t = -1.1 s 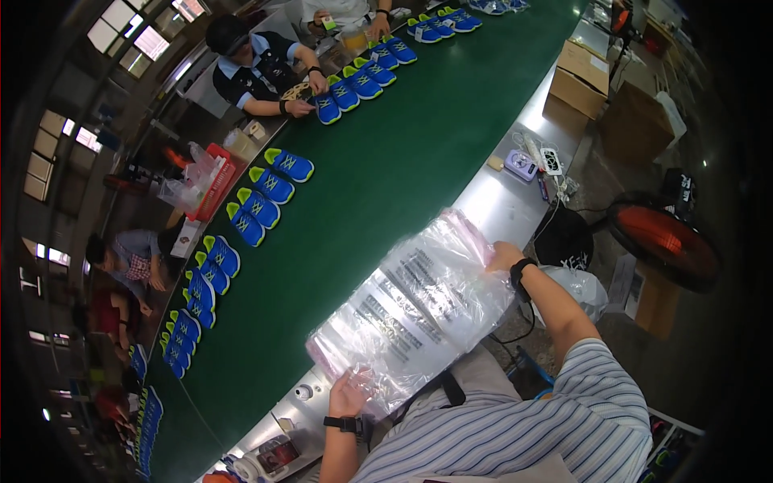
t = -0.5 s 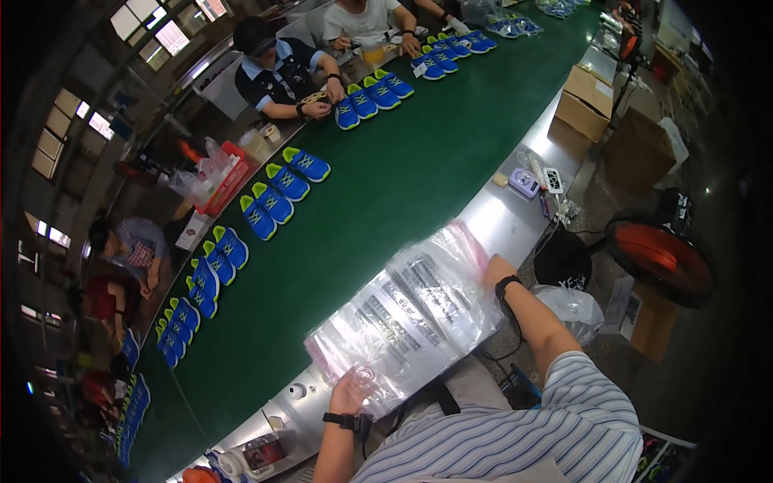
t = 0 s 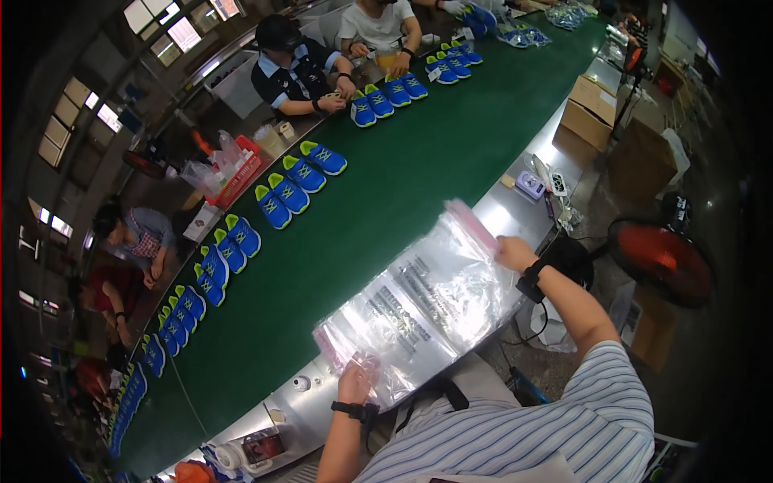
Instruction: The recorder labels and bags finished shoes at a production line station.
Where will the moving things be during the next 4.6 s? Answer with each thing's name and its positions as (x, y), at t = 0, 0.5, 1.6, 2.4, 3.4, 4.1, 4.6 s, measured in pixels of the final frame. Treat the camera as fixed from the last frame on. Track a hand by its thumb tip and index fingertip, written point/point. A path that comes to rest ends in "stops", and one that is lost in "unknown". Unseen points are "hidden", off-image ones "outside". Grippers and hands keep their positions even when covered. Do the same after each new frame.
bundle of clear zip bags with pink edge: (457, 268) (404, 309) (411, 317) (401, 316) (405, 324) (400, 325) (388, 324)
large stack of printed clear plastic bags: (380, 338) (414, 313) (406, 337) (412, 324) (405, 342) (407, 337) (413, 324)
clear plastic outer wrapper: hidden hidden (460, 263) (420, 307) (458, 265) (459, 236) hidden
left hand: (357, 364)/(361, 354) (338, 361)/(359, 350) (360, 376)/(354, 366) (336, 369)/(351, 359) (365, 376)/(353, 365) (355, 372)/(359, 369) (372, 369)/(359, 355)
right hand: (498, 255)/(499, 250) (366, 373)/(365, 365) (482, 276)/(485, 271) (366, 391)/(363, 383) (475, 275)/(481, 273) (478, 241)/(477, 230) (375, 372)/(374, 345)

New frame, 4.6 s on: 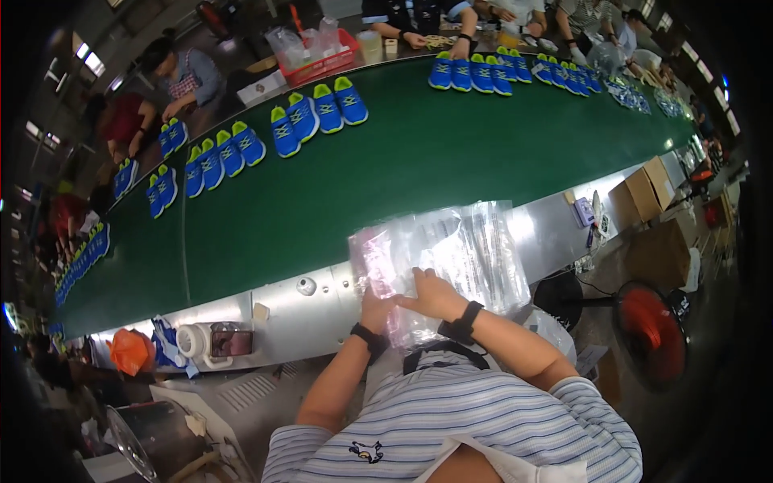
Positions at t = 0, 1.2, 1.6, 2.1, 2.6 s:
bundle of clear zip bags with pink edge: (437, 260) (435, 251) (446, 242) (520, 281) (555, 369)
large stack of printed clear plastic bags: (432, 273) (414, 264) stops
left hand: (396, 296)/(388, 278) (418, 290)/(410, 269) (459, 284)/(456, 268) (395, 299)/(396, 296) (396, 289)/(393, 281)
right hand: (411, 299)/(419, 272) (421, 282)/(424, 255) (452, 261)/(453, 263) (549, 267)/(542, 262) (569, 383)/(568, 374)

